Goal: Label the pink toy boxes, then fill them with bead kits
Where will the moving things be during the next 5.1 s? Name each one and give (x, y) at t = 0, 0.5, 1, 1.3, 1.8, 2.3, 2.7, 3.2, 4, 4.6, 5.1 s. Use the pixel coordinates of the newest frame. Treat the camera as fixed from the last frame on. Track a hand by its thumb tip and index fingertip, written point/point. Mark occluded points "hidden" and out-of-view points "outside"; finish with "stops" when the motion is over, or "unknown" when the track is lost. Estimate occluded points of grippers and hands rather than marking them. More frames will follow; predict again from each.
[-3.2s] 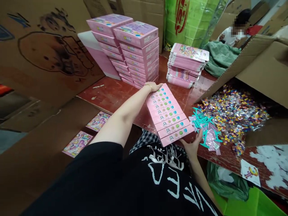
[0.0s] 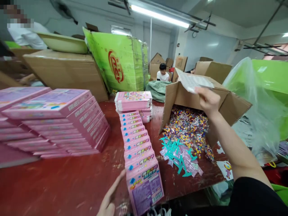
white sheet of oval labels: (189, 82) (127, 171) (108, 176) (129, 149) (123, 157) (99, 191) (93, 194) (89, 190) (92, 182) (91, 186) (94, 181)
left hand: (120, 190)/(130, 172) (136, 174)/(139, 161) (136, 179)/(136, 168) (97, 183)/(73, 170) (84, 185)/(83, 180) outside/(112, 178) (131, 181)/(126, 179) (127, 180)/(123, 173) (129, 174)/(123, 170) (122, 182)/(117, 178) (124, 178)/(119, 175)
right hand: (199, 94)/(192, 92) (162, 175)/(152, 170) (146, 166)/(151, 145) (156, 150)/(160, 137) (158, 143)/(158, 141) (150, 164)/(152, 164) (139, 188)/(143, 187) (139, 183)/(142, 179) (142, 173)/(141, 161) (145, 172)/(141, 159) (144, 157)/(143, 149)

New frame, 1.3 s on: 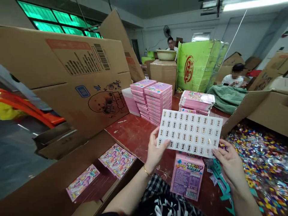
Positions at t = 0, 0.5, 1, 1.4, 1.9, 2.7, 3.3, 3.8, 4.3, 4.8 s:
white sheet of oval labels: (190, 133) (187, 136) (171, 145) (166, 145) (164, 141) (166, 138) (162, 141) (164, 139) (168, 140) (170, 141)
left hand: (169, 140)/(159, 126) (165, 137)/(166, 133) (156, 157)/(174, 144) (186, 156)/(181, 153) (183, 153)/(179, 147) (184, 150)/(179, 145) (177, 153)/(172, 148) (179, 152)/(175, 147) (184, 154)/(178, 147) (182, 149)/(178, 144)
right hand: (213, 149)/(219, 141) (218, 144)/(218, 142) (206, 154)/(206, 158) (190, 166)/(191, 168) (191, 162)/(191, 162) (194, 158)/(196, 148) (193, 160)/(192, 148) (193, 148)/(194, 141) (188, 159)/(189, 165) (189, 157)/(192, 145)

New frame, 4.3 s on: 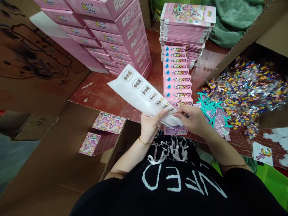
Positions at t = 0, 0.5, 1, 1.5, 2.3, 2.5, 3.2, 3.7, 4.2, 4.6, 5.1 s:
white sheet of oval labels: (144, 98) (147, 98) (143, 103) (145, 103) (148, 103) (146, 103) (152, 101) (145, 100) (143, 103) (139, 99) (140, 102)
left hand: (168, 110)/(161, 103) (165, 105)/(160, 99) (163, 106)/(162, 107) (159, 105)/(156, 105) (159, 104)/(157, 102) (160, 104)/(159, 103) (159, 98)/(157, 95) (159, 100)/(155, 98) (146, 94)/(149, 97) (146, 92)/(144, 90) (142, 94)/(141, 94)
right hand: (173, 114)/(176, 119) (175, 111)/(177, 97) (175, 120)/(168, 117) (179, 91)/(183, 74) (177, 78)/(180, 68) (164, 103)/(169, 103) (173, 111)/(168, 109) (167, 109)/(173, 102) (185, 79)/(202, 51) (156, 104)/(151, 92) (180, 71)/(179, 60)

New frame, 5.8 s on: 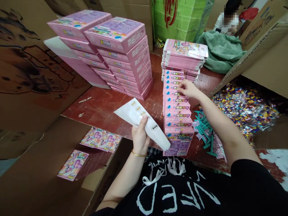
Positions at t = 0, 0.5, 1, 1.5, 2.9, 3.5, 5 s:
white sheet of oval labels: (143, 122) (144, 122) (148, 124) (147, 125) (146, 127) (148, 126) (160, 139)
left hand: (146, 115)/(143, 114) (147, 115)/(144, 114) (148, 116)/(148, 114) (152, 120)/(148, 115) (143, 116)/(139, 113) (146, 115)/(141, 113) (153, 124)/(150, 122)
right hand: (178, 90)/(179, 90) (178, 85)/(179, 87) (162, 129)/(164, 121) (167, 125)/(164, 123) (176, 93)/(173, 81) (175, 86)/(176, 84) (160, 135)/(164, 128)

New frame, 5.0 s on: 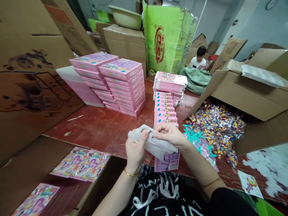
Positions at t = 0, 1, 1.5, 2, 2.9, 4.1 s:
white sheet of oval labels: (152, 143) (150, 140) (150, 149) (139, 146) (141, 144) (139, 151)
left hand: (147, 131)/(144, 131) (148, 129)/(144, 132) (140, 127)/(140, 127) (128, 127)/(127, 128) (131, 125)/(130, 127) (133, 139)/(131, 140)
right hand: (152, 137)/(155, 134) (156, 133)/(153, 129) (168, 105)/(170, 96) (164, 99)/(161, 93) (165, 97)/(164, 94) (127, 139)/(134, 136)

